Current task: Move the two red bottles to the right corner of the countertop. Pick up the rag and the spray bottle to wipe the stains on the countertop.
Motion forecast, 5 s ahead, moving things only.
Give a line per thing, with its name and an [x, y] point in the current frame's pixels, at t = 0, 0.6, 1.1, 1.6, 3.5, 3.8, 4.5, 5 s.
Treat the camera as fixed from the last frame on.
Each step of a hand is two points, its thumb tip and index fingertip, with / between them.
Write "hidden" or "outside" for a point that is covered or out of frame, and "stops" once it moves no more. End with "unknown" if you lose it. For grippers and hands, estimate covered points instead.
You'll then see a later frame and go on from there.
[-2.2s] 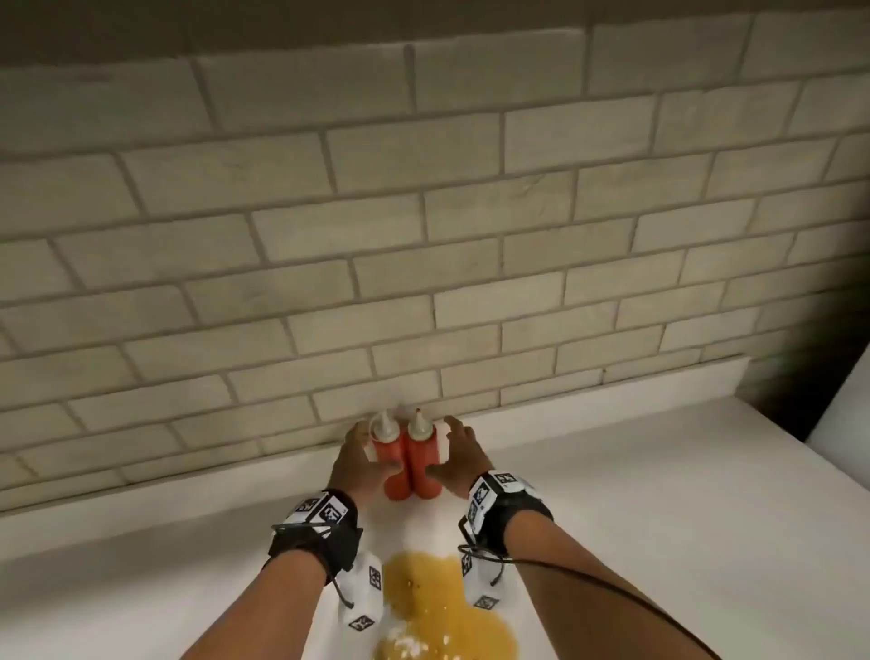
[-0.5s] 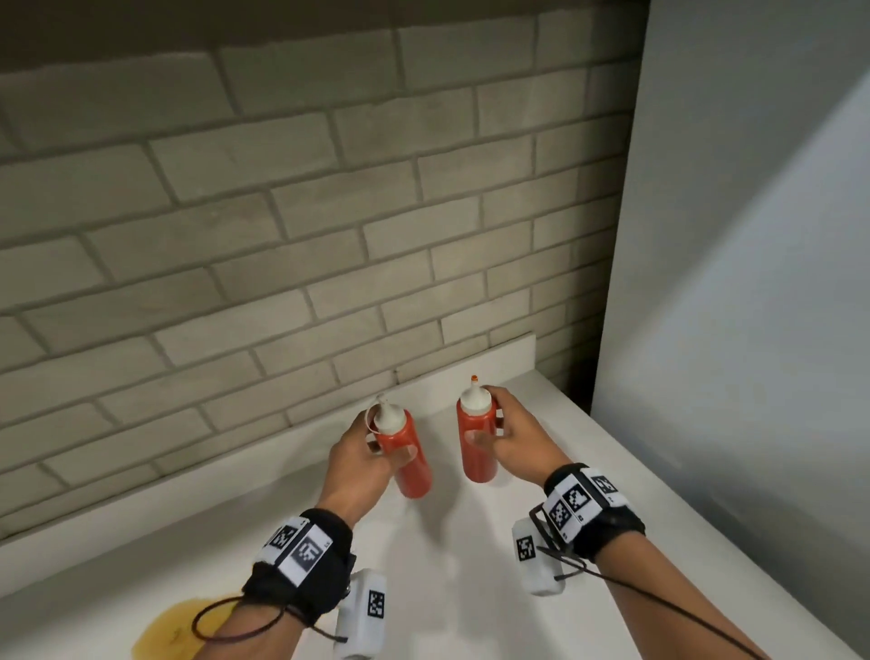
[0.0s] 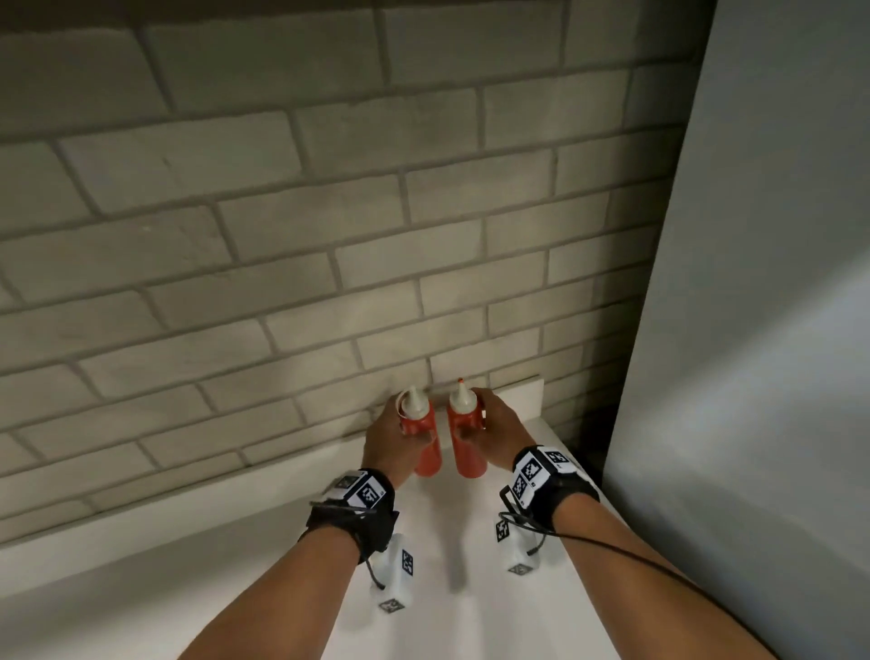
red squeeze bottle: [421, 435] [444, 429] stops
left hand: [430, 442]/[419, 406] [459, 429]/[445, 401] [453, 452]/[418, 414] unknown
right hand: [459, 427]/[462, 397] [470, 418]/[473, 389] [483, 444]/[501, 404] unknown

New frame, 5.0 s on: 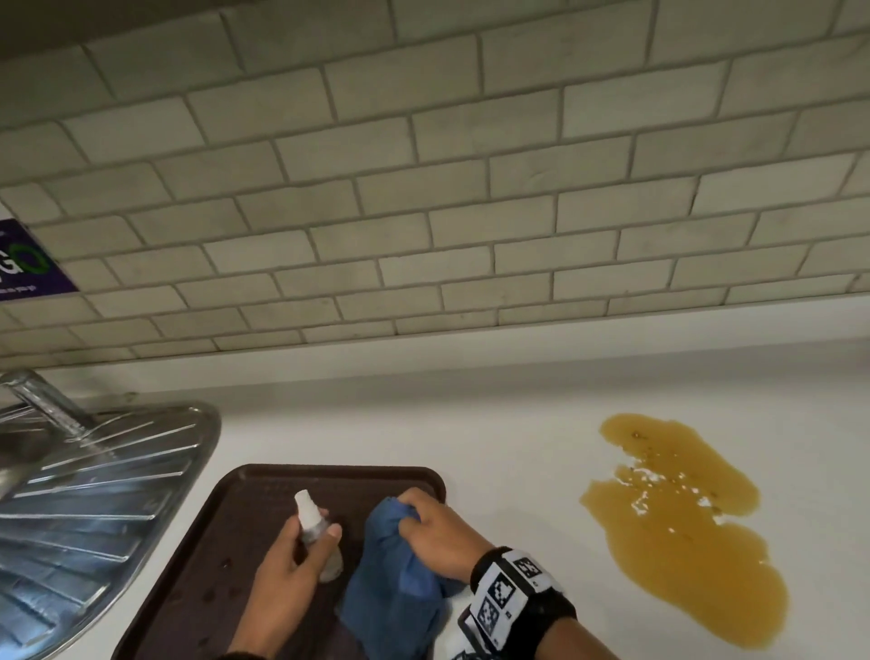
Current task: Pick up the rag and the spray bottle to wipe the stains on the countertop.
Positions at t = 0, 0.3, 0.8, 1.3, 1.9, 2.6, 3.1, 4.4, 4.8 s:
blue rag: [390, 582] [506, 587] [692, 644] [749, 646] [733, 632] [781, 541] [729, 518] [699, 495] [694, 449]
small clear spray bottle: [317, 533] [398, 560] [578, 610] [676, 638] [667, 594] [629, 527] [605, 521] [607, 509] [580, 513]
left hand: [343, 531]/[336, 513] [418, 557]/[423, 533] [605, 627]/[594, 569] [701, 649]/[688, 573] [675, 591]/[689, 549] [648, 526]/[649, 496] [622, 520]/[621, 489] [624, 502]/[618, 471] [597, 506]/[594, 474]
right hand: [403, 520]/[395, 518] [523, 535]/[501, 522] [720, 580]/[694, 556] [848, 610]/[811, 561] outside/[701, 641] [728, 513]/[727, 512] [684, 512]/[687, 512] [679, 511]/[668, 502] [653, 447]/[653, 419]

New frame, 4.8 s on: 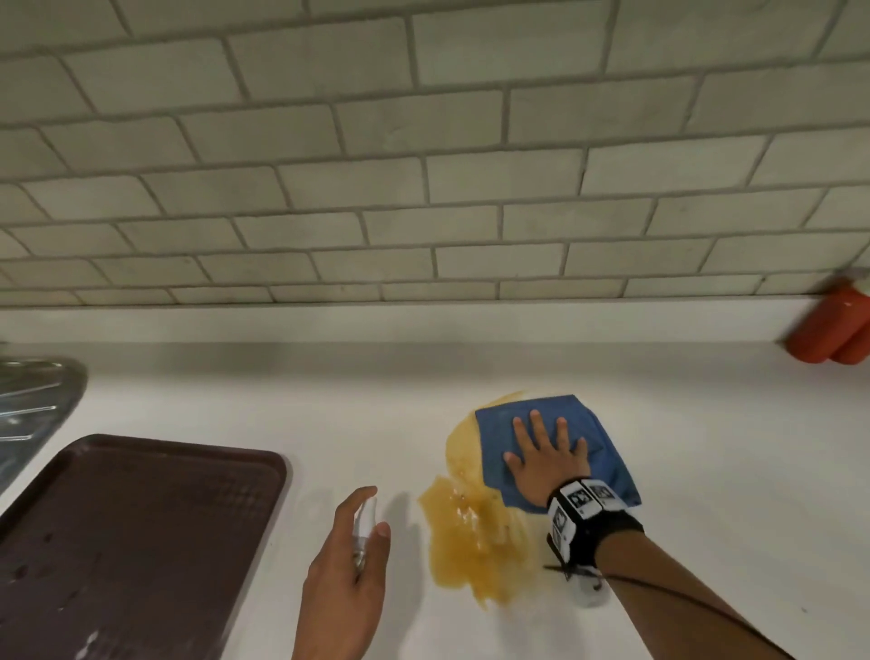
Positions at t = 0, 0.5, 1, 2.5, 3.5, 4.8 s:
blue rag: [551, 452] [462, 496] [544, 482] [538, 501] [514, 560] [617, 654]
small clear spray bottle: [363, 533] [328, 530] [342, 549] [328, 578] [391, 620] [468, 595]
left hand: [385, 526]/[385, 493] [352, 523]/[345, 485] [369, 541]/[368, 506] [353, 574]/[358, 536] [416, 611]/[416, 571] [491, 591]/[488, 543]
right hand: [506, 449]/[519, 417] [427, 516]/[433, 497] [494, 479]/[507, 446] [490, 507]/[498, 467] [472, 588]/[475, 563] outside/[568, 632]

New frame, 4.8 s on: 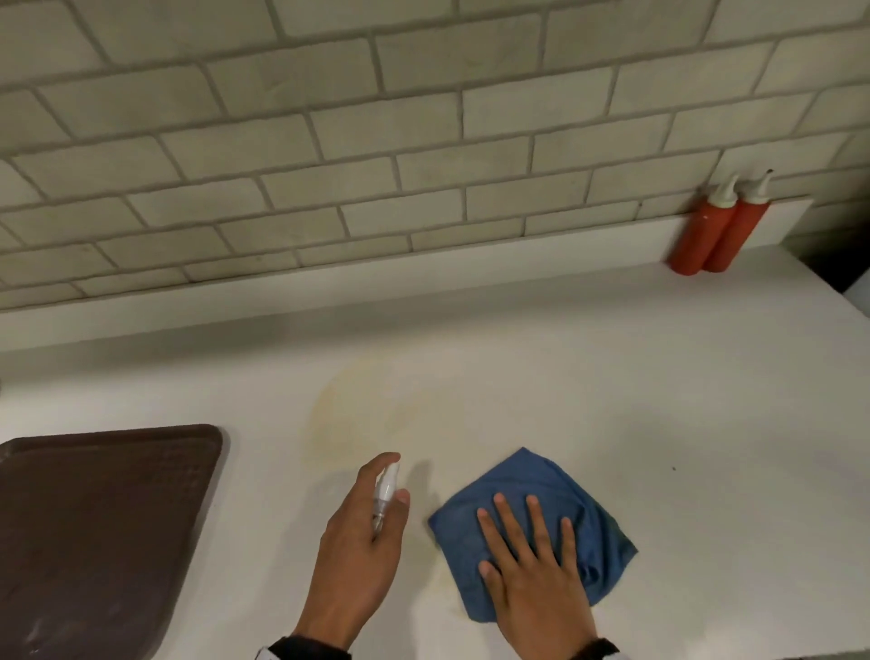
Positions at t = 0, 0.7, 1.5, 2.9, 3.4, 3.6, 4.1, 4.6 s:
blue rag: [529, 531] [545, 517] [531, 530] [557, 573] [495, 521] [458, 580] [466, 528] [472, 524]
small clear spray bottle: [383, 497] [361, 510] [330, 626] [305, 564] [304, 602] [316, 602] [289, 613] [286, 599]
left hand: [403, 490]/[399, 453] [385, 505]/[387, 470] [356, 615]/[353, 571] [331, 557]/[335, 524] [331, 589]/[327, 546] [341, 589]/[336, 548] [316, 595]/[307, 551] [317, 577]/[306, 547]
right hand: [489, 558]/[491, 525] [487, 528]/[502, 507] [476, 539]/[482, 491] [514, 584]/[516, 539] [439, 533]/[447, 499] [416, 622]/[413, 569] [387, 558]/[418, 529] [423, 597]/[420, 568]

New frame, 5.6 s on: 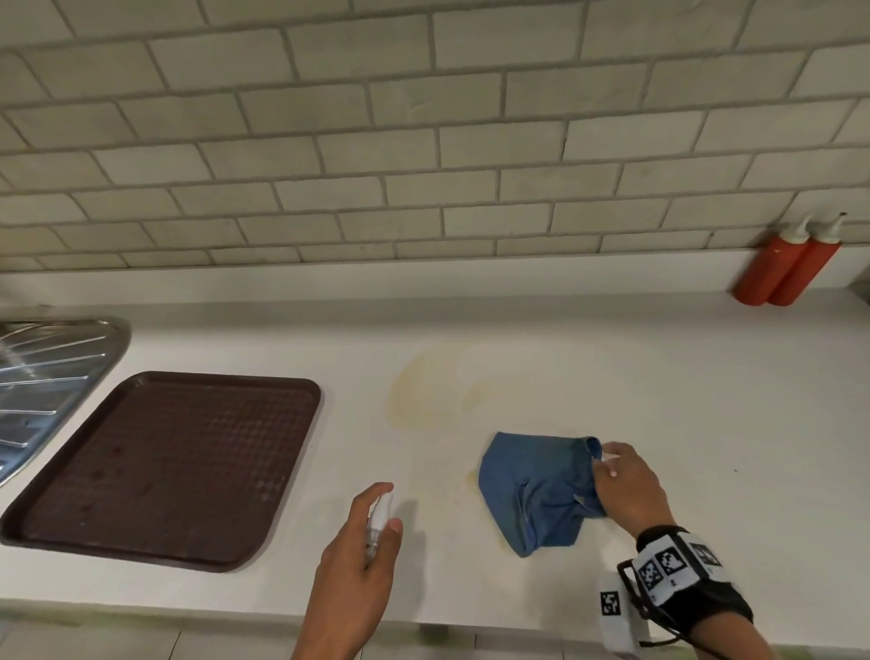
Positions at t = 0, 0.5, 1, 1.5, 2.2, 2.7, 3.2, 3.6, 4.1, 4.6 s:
blue rag: [540, 487] [540, 486] [553, 501] [470, 458] [467, 375] [572, 352] [469, 413] [499, 358] [456, 435] [472, 390]
small clear spray bottle: [378, 524] [424, 521] [468, 539] [357, 469] [326, 423] [389, 396] [406, 391] [383, 411] [340, 418] [314, 429]
left hand: [398, 520]/[399, 487] [446, 517]/[444, 483] [488, 535]/[485, 499] [376, 467]/[380, 438] [342, 421]/[344, 395] [403, 394]/[404, 369] [420, 389]/[416, 364] [398, 407]/[394, 384] [354, 413]/[352, 389] [329, 427]/[332, 403]
right hand: [599, 463]/[603, 451] [546, 522]/[540, 515] [570, 506]/[563, 484] [441, 481]/[452, 448] [439, 383]/[453, 357] [538, 355]/[555, 336] [458, 451]/[454, 427] [474, 370]/[478, 345] [437, 461]/[442, 444] [437, 402]/[448, 377]

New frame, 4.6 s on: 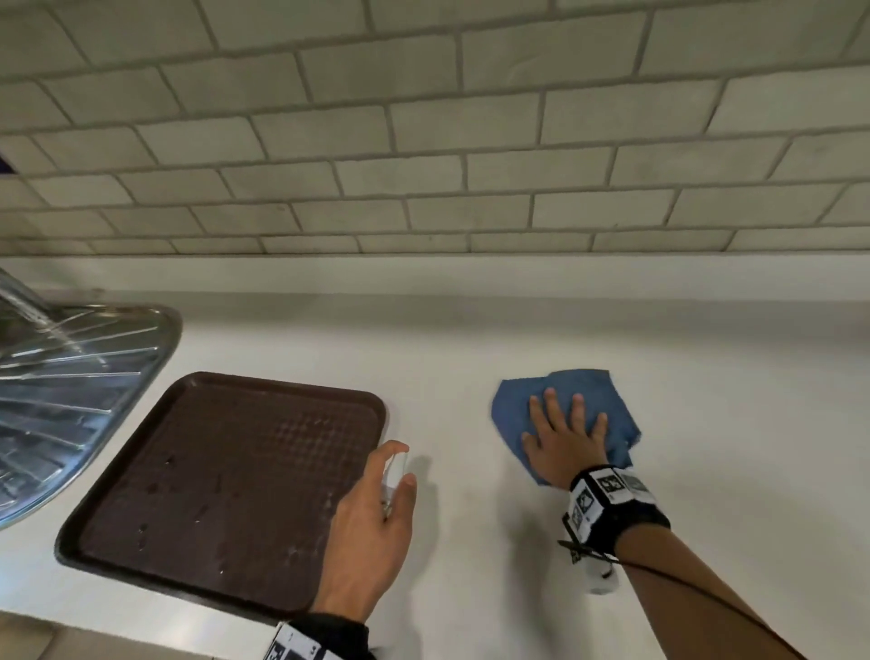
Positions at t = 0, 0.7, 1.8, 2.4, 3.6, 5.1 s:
blue rag: [564, 419] [728, 514] [747, 603] [847, 634] [610, 629] [508, 462]
small clear spray bottle: [393, 480] [463, 551] [615, 645] [641, 658] [478, 581] [404, 481]
left hand: [410, 478]/[413, 447] [484, 543]/[485, 509] [635, 634]/[636, 597] [663, 652]/[663, 609] [500, 574]/[494, 534] [422, 476]/[422, 449]
right hand: [522, 432]/[532, 399] [695, 525]/[690, 480] [712, 629]/[694, 577] [805, 640]/[782, 565] outside/[576, 620] [487, 488]/[486, 460]

